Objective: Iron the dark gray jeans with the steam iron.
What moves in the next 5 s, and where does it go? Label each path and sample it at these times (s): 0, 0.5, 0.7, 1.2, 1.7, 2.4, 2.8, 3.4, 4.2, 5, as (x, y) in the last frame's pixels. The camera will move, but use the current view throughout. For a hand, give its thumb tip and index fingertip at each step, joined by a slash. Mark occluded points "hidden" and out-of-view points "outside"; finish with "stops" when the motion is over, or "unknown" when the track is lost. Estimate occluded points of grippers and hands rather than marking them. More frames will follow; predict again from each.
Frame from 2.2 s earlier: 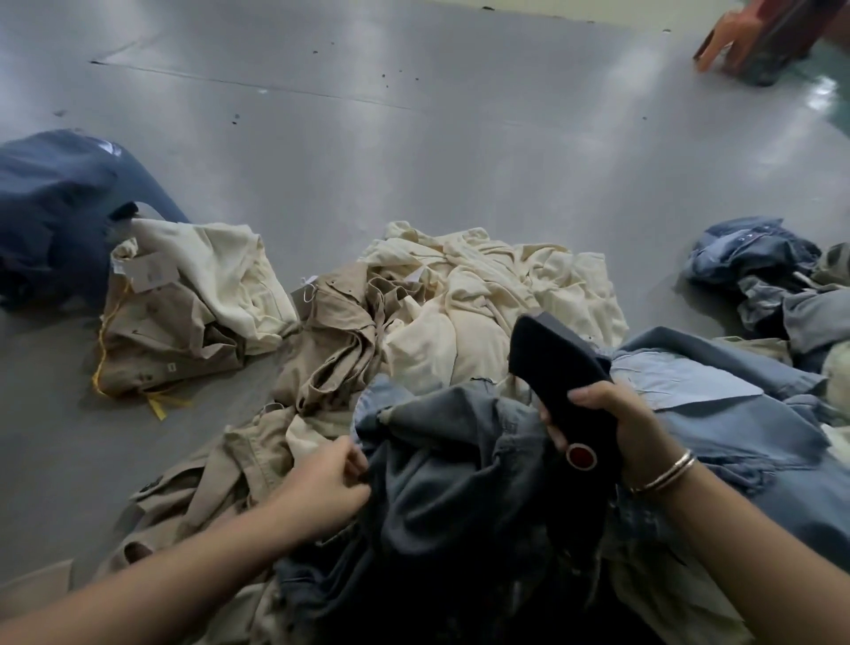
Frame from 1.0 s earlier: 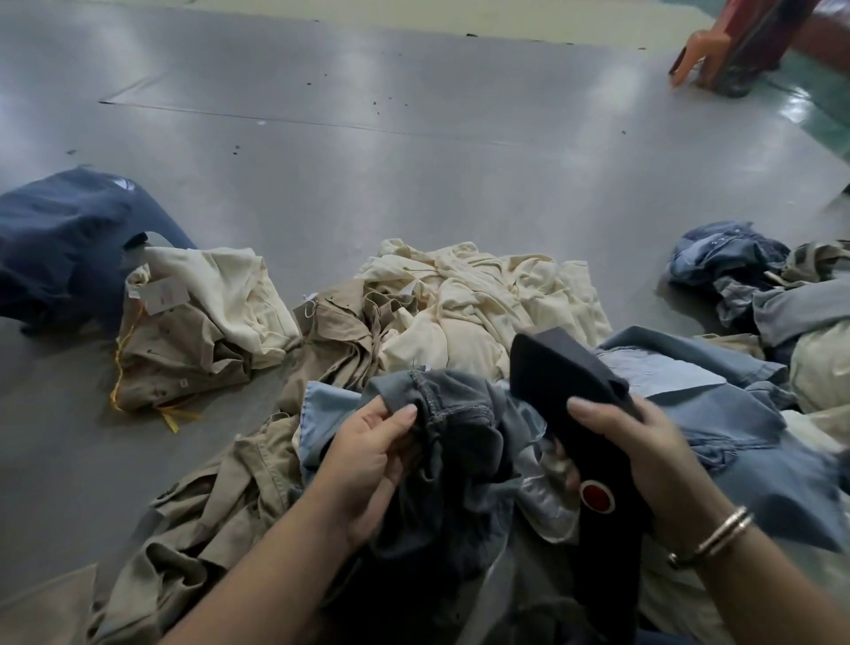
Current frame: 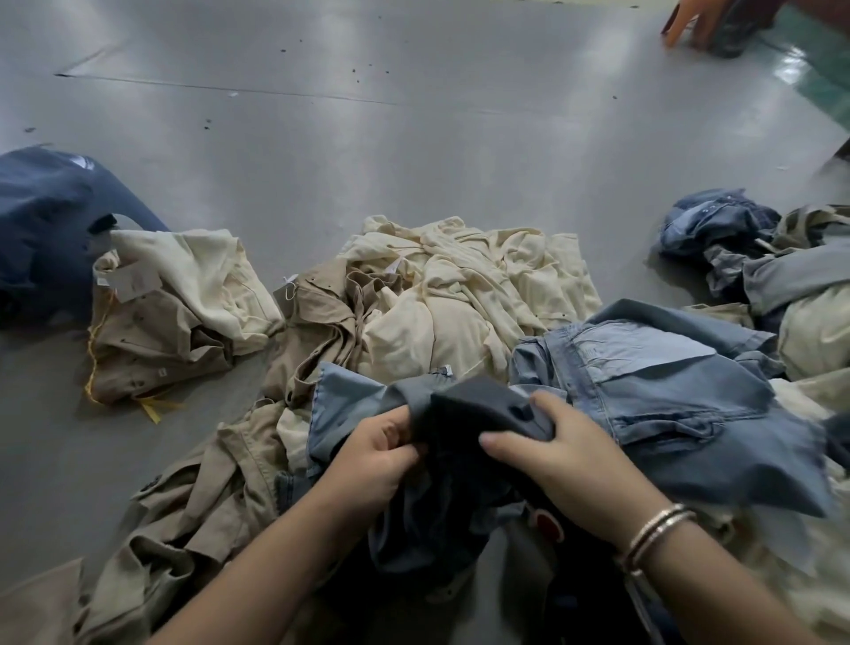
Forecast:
black steam iron with hose: (502, 419) (539, 378) (522, 408) (491, 467) (519, 458) (520, 409) (524, 407) (487, 455) (454, 491) (537, 402)
dark gray jeans: (425, 492) (429, 484) (429, 491) (433, 508) (428, 506) (429, 509) (437, 530) (427, 531) (416, 543) (394, 453)
left hand: (438, 448)/(469, 412) (426, 477)/(452, 470) (428, 461)/(442, 460) (429, 536)/(454, 488) (412, 521)/(432, 467) (410, 404)/(402, 398) (422, 516)/(410, 515) (372, 432)/(383, 441) (392, 443)/(424, 445) (362, 479)/(364, 411)
right hand: (477, 434)/(497, 425) (510, 375)/(527, 376) (501, 417)/(515, 420) (467, 452)/(474, 461) (501, 443)/(504, 449) (501, 413)/(515, 419) (506, 409)/(517, 416) (468, 469)/(476, 459) (430, 505)/(444, 497) (522, 387)/(536, 391)

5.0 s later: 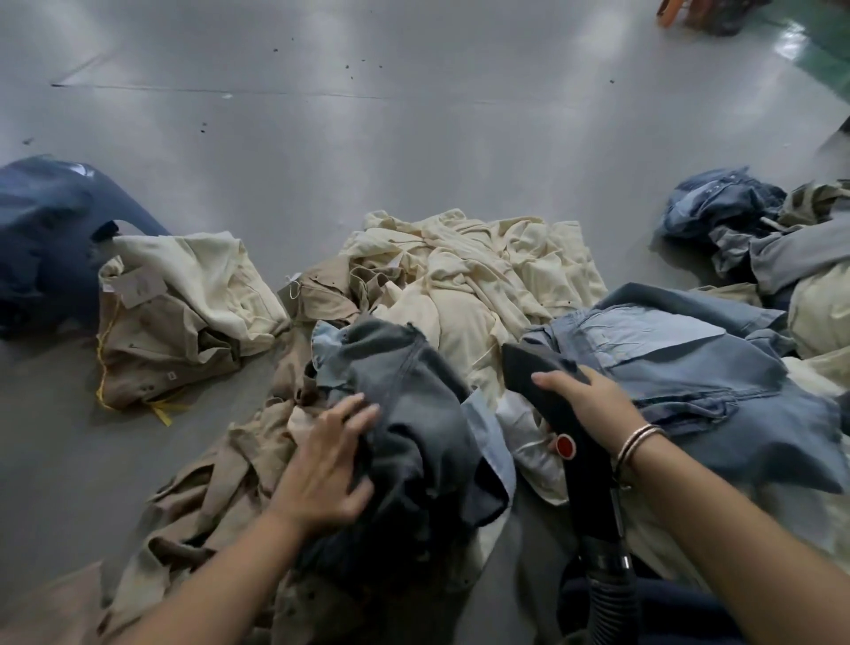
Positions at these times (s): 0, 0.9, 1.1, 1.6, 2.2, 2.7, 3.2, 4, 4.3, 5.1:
black steam iron with hose: (547, 388) (487, 385) (551, 315) (546, 378) (518, 389) (515, 399) (457, 435) (507, 375) (445, 442) (427, 432)
dark gray jeans: (405, 446) (412, 456) (424, 434) (409, 407) (413, 391) (403, 404) (386, 422) (394, 409) (387, 394) (405, 448)
left hand: (376, 471)/(375, 404) (422, 336)/(435, 352) (406, 293)/(424, 307) (394, 474)/(384, 516) (378, 387)/(411, 387) (327, 438)/(365, 418) (347, 490)/(373, 465) (283, 422)/(363, 396) (290, 408)/(391, 383) (342, 501)/(330, 471)
right hand: (532, 373)/(546, 377) (458, 396)/(486, 393) (527, 315)/(540, 316) (525, 382)/(538, 380) (496, 402)/(516, 406) (496, 409)/(510, 407) (438, 416)/(470, 416) (489, 372)/(498, 372) (435, 468)/(442, 446) (407, 449)/(427, 441)

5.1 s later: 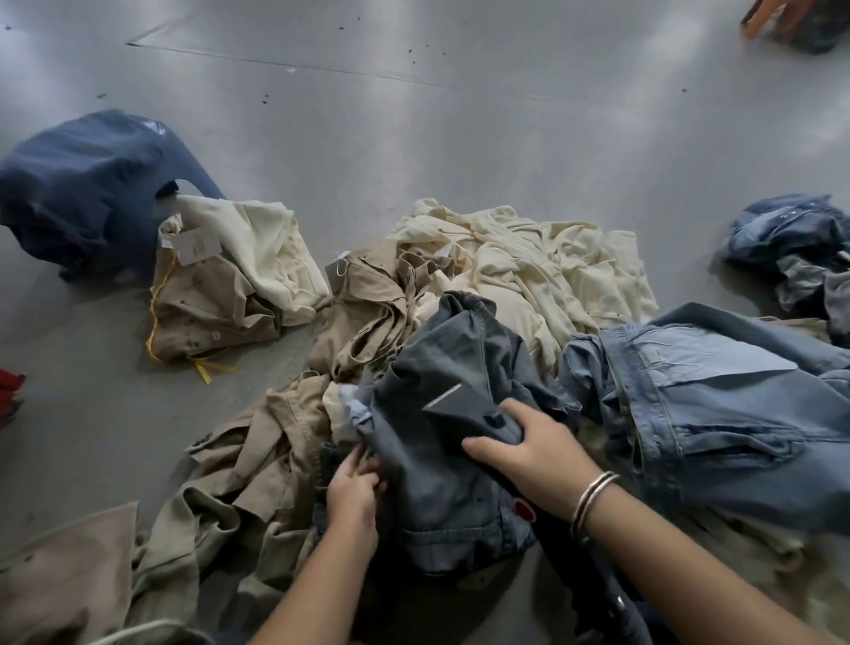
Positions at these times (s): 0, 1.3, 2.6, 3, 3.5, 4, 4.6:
black steam iron with hose: (481, 426) (475, 416) (611, 400) (562, 423) (490, 406) (561, 367) (556, 361)
dark gray jeans: (438, 439) (436, 445) (442, 396) (429, 394) (416, 394) (441, 413) (433, 409)
left hand: (375, 481)/(364, 450) (384, 477)/(397, 467) (493, 408)/(471, 436) (432, 437)/(450, 412) (487, 467)/(511, 450) (431, 331)/(433, 342) (367, 416)/(363, 395)
right hand: (460, 439)/(479, 435) (456, 424)/(475, 423) (593, 396)/(605, 403) (545, 431)/(556, 426) (470, 419)/(487, 409) (546, 405)/(559, 340) (534, 407)/(547, 349)

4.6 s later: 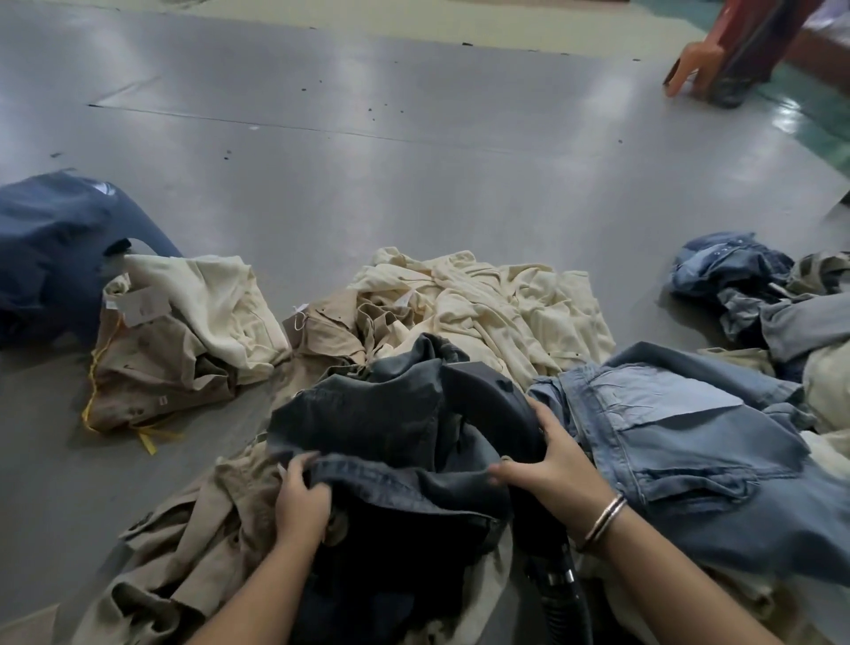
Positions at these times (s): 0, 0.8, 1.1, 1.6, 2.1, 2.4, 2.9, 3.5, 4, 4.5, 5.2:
black steam iron with hose: (507, 419) (497, 352) (533, 300) (676, 344) (526, 340) (498, 361) (502, 367) (579, 356) (552, 384) (540, 451) (623, 371)
dark gray jeans: (392, 472) (383, 454) (383, 457) (453, 444) (416, 440) (427, 415) (439, 422) (447, 454) (469, 501) (472, 530) (509, 477)
left hand: (322, 484)/(319, 460) (406, 310)/(441, 319) (317, 354)/(324, 335) (400, 307)/(426, 338) (382, 441)/(333, 382) (423, 516)/(345, 457) (402, 387)/(392, 379) (423, 504)/(436, 488) (439, 436)/(445, 445) (458, 487)/(470, 454) (456, 399)/(487, 367)
right hand: (489, 469)/(498, 407) (467, 440)/(470, 362) (497, 377)/(473, 350) (656, 373)/(666, 403) (511, 386)/(524, 338) (478, 393)/(491, 374) (493, 416)/(498, 364) (561, 401)/(570, 363) (533, 435)/(539, 387) (523, 475)/(532, 455) (603, 379)/(609, 373)

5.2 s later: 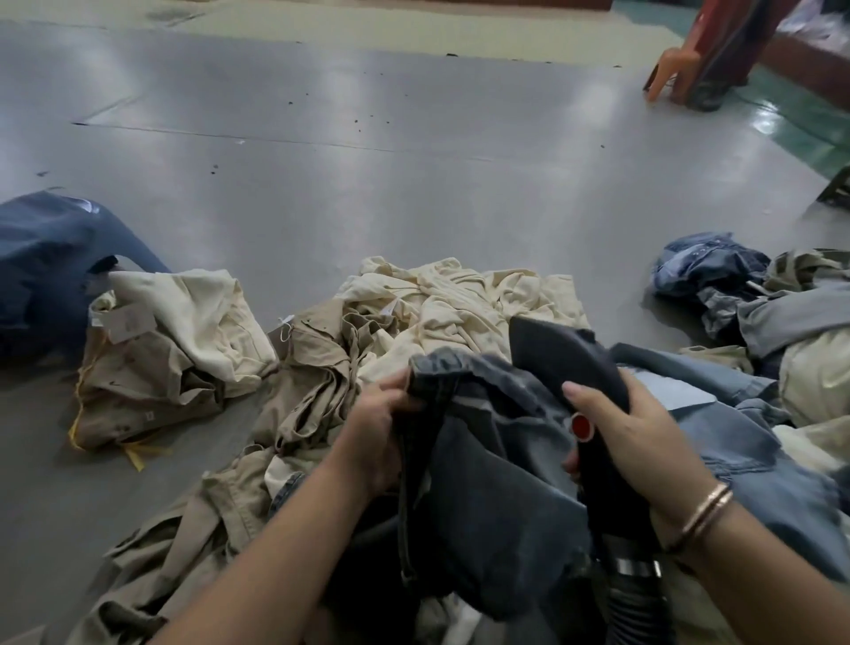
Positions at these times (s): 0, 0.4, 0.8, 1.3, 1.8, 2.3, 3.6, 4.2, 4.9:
black steam iron with hose: (582, 372) (555, 467) (522, 502) (600, 447) (548, 476) (571, 485) (474, 489) (465, 518) (548, 428)
dark gray jeans: (478, 479) (443, 508) (434, 501) (400, 488) (430, 524) (408, 512) (424, 538) (418, 552) (387, 518)
left hand: (426, 405)/(455, 373) (439, 509)/(458, 505) (421, 470)/(470, 484) (312, 421)/(293, 452) (392, 489)/(411, 498) (348, 453)/(376, 462) (363, 457)/(407, 473) (373, 449)/(417, 472) (427, 600)/(445, 512)
right hand: (563, 381)/(570, 375) (532, 488)/(540, 469) (498, 526)/(506, 505) (581, 451)/(588, 446) (530, 487)/(539, 476) (555, 493)/(565, 489) (470, 524)/(469, 480) (466, 560)/(457, 507) (529, 461)/(542, 437)

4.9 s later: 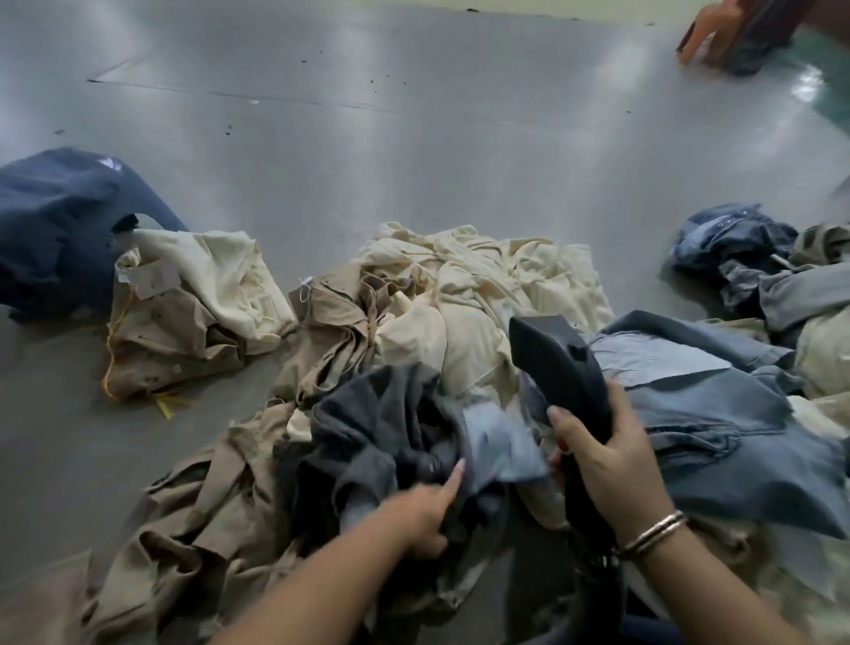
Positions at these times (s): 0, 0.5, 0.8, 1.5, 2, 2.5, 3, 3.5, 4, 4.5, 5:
black steam iron with hose: (568, 378) (526, 388) (617, 345) (600, 342) (524, 388) (523, 359) (499, 392) (659, 317) (638, 344) (506, 432) (605, 351)
dark gray jeans: (405, 465) (417, 484) (413, 357) (349, 369) (355, 379) (353, 366) (350, 390) (414, 372) (409, 370) (354, 354) (375, 389)
left hand: (443, 538)/(460, 463) (395, 428)/(354, 423) (375, 209)/(386, 224) (401, 532)/(424, 503) (377, 333)/(296, 325) (396, 420)/(417, 360) (476, 438)/(479, 430) (403, 369)/(468, 388) (374, 337)/(432, 337) (353, 321)/(435, 318) (481, 467)/(511, 444)
right hand: (549, 409)/(562, 386) (509, 419)/(522, 387) (594, 376)/(607, 356) (577, 377)/(593, 356) (506, 429)/(520, 390) (486, 417)/(507, 382) (464, 448)/(494, 399) (601, 357)/(606, 326) (597, 373)/(612, 350) (532, 532)/(497, 457) (555, 410)/(568, 362)

